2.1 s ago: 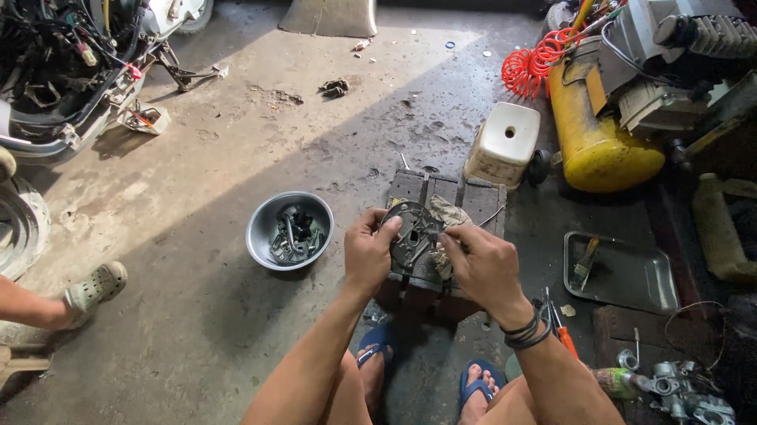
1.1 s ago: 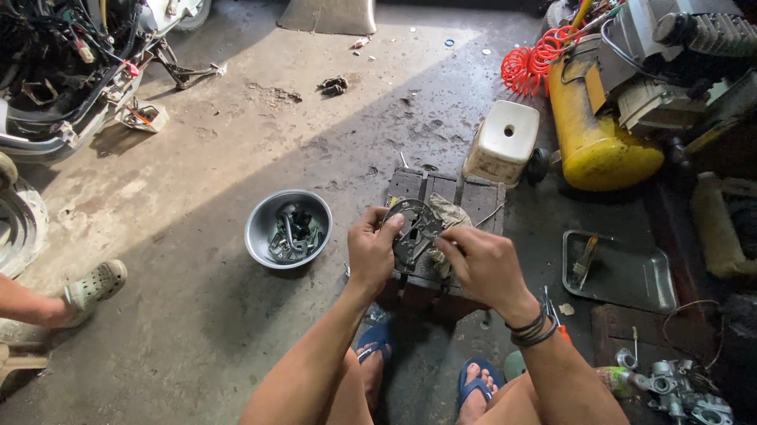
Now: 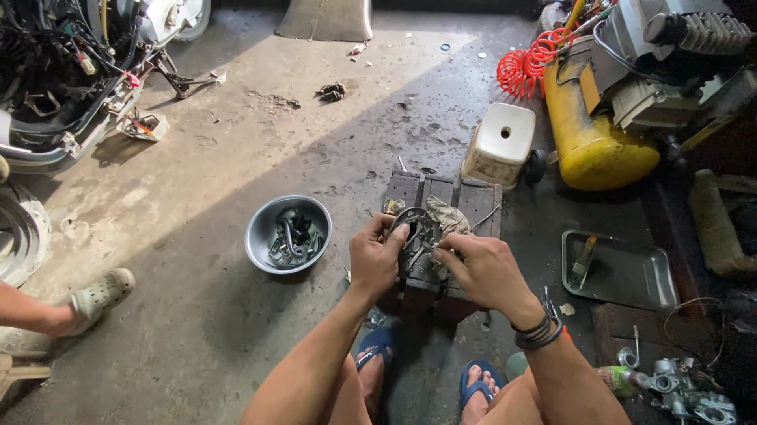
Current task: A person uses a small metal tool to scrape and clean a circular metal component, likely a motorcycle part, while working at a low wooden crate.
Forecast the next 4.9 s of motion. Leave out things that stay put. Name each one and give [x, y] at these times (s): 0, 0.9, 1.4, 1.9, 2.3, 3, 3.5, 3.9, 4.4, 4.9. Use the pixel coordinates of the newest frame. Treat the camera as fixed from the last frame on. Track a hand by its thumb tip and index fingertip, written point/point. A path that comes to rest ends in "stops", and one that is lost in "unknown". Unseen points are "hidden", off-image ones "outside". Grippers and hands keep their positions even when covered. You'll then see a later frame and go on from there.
round dark metal plate: [413, 238] [414, 240] [407, 235] [412, 238] [416, 241] [412, 247] [420, 251] [434, 256] [436, 257] [444, 254]
small metal scraping tool: [429, 247] [432, 247] [501, 204] [478, 223] [468, 224] [469, 224] [471, 218] [465, 216] [464, 224] [474, 224]
left hand: [406, 224]/[405, 226] [406, 226]/[405, 227] [390, 215]/[390, 219] [394, 221]/[394, 221] [401, 226]/[399, 225] [373, 213]/[399, 226] [391, 221]/[407, 232] [411, 226]/[420, 231] [417, 231]/[420, 228] [434, 246]/[427, 219]
right hand: [436, 253]/[440, 254] [437, 254]/[441, 255] [513, 205]/[503, 211] [487, 223]/[481, 223] [476, 228]/[474, 225] [477, 227]/[474, 225] [479, 223]/[472, 224] [477, 224]/[470, 227] [475, 233]/[469, 232] [488, 233]/[482, 231]

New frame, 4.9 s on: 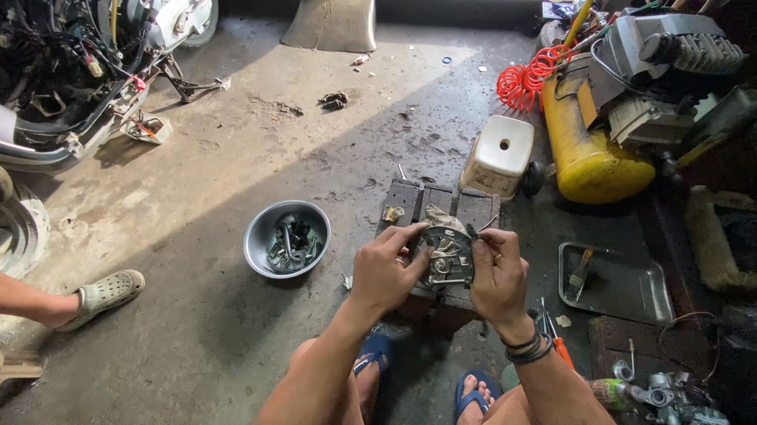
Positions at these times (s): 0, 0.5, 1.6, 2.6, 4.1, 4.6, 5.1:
round dark metal plate: [442, 260] [442, 265] [447, 264] [447, 267] [445, 230] [455, 224] [448, 227]
small metal scraping tool: [472, 231] [468, 237] [477, 233] [477, 236] [440, 267] [450, 252] [455, 247]
left hand: [433, 251]/[426, 225] [434, 256]/[424, 232] [439, 262]/[430, 235] [428, 251]/[429, 241] [418, 241]/[418, 233] [425, 240]/[424, 222] [426, 244]/[426, 225]
right hand: [486, 240]/[480, 238] [481, 245]/[475, 241] [491, 240]/[487, 236] [491, 243]/[487, 239] [428, 249]/[424, 249] [437, 240]/[439, 237] [434, 244]/[435, 239]

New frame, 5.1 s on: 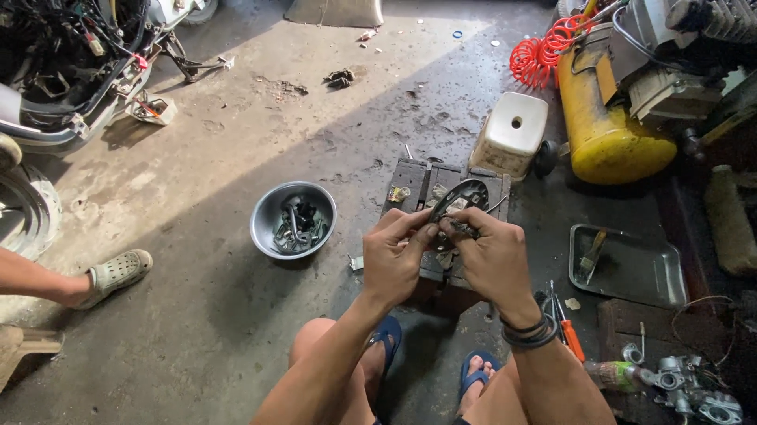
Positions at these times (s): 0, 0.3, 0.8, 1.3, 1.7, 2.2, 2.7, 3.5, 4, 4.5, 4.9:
round dark metal plate: [455, 207] [457, 209] [459, 212] [459, 220] [447, 218] [453, 220] [466, 210] [401, 237] [418, 244] [424, 253] [426, 261]
small metal scraping tool: [462, 228] [461, 231] [453, 232] [456, 245] [508, 219] [515, 216] [533, 201] [477, 219] [433, 234] [460, 213] [450, 234]
left hand: [432, 224]/[432, 205] [432, 226]/[432, 208] [431, 223]/[431, 205] [420, 217]/[423, 210] [406, 210]/[410, 202] [394, 205]/[406, 196] [403, 213]/[399, 194] [399, 222]/[399, 218] [428, 249]/[423, 239] [432, 249]/[425, 240] [431, 253]/[429, 246]
right hand: [441, 225]/[441, 219] [443, 226]/[443, 224] [444, 227]/[442, 228] [445, 226]/[447, 226] [487, 212]/[478, 226] [495, 206]/[483, 219] [512, 199]/[508, 209] [480, 229]/[486, 220] [437, 235]/[441, 232] [462, 216]/[471, 218] [454, 236]/[463, 236]

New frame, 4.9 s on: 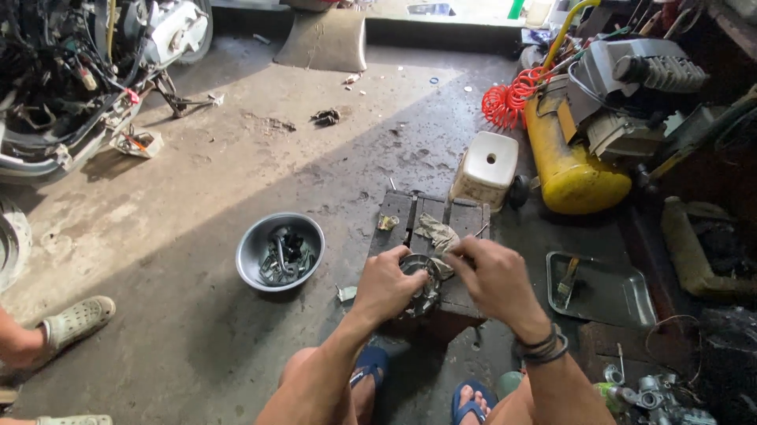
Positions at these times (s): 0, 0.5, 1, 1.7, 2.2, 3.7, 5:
round dark metal plate: [418, 282] [430, 280] [438, 264] [439, 254] [432, 257] [442, 259] [453, 262]
small metal scraping tool: [440, 255] [461, 235] [460, 234] [466, 230] [457, 232] [469, 240] [481, 246]
left hand: [422, 274]/[420, 267] [440, 268]/[431, 263] [446, 260]/[439, 253] [448, 253]/[440, 246] [438, 253]/[430, 248] [449, 259]/[440, 254] [459, 269]/[450, 237]
right hand: [444, 257]/[452, 257] [467, 238]/[476, 239] [466, 237]/[475, 241] [470, 230]/[476, 234] [463, 234]/[472, 236] [477, 245]/[484, 245] [483, 244]/[476, 251]

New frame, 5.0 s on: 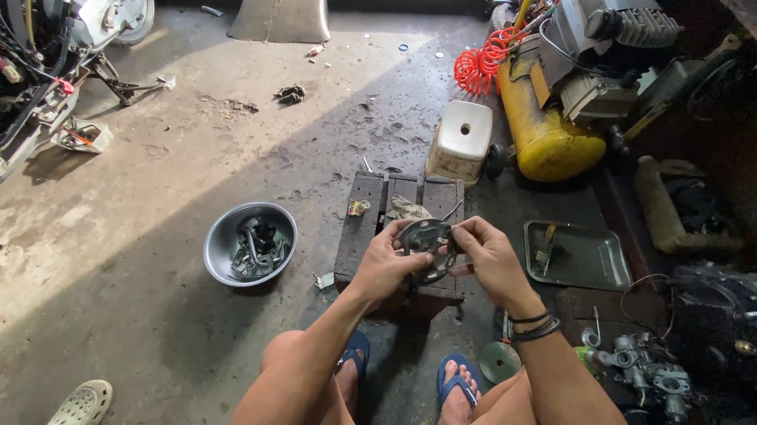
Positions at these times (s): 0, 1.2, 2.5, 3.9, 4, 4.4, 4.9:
small metal scraping tool: [453, 230] [451, 231] [466, 235] [456, 256] [461, 252] [472, 242] [458, 256]
left hand: [431, 259]/[420, 224] [422, 253]/[416, 242] [424, 262]/[421, 251] [431, 266]/[428, 257] stops
right hand: [455, 229]/[449, 236] [454, 231]/[463, 236] [475, 233]/[480, 237] [461, 252]/[468, 257] [464, 249]/[472, 251] [480, 239]/[486, 244] [465, 249]/[470, 257]

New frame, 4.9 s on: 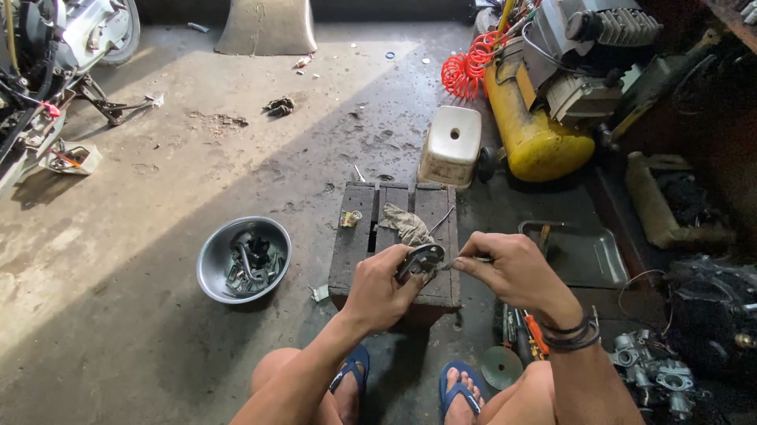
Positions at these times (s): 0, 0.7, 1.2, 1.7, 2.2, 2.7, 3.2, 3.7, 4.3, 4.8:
small metal scraping tool: [450, 264] [453, 255] [460, 241] [457, 245] [446, 259] [444, 261] [447, 260] [455, 248] [447, 256] [455, 257]
right hand: [457, 257]/[462, 266] [465, 252]/[466, 258] [470, 240]/[475, 244] [466, 244]/[474, 249] [452, 251]/[459, 254] [451, 256]/[456, 259] [454, 254]/[457, 260] [465, 245]/[470, 250] [452, 253]/[457, 259] [459, 251]/[466, 260]

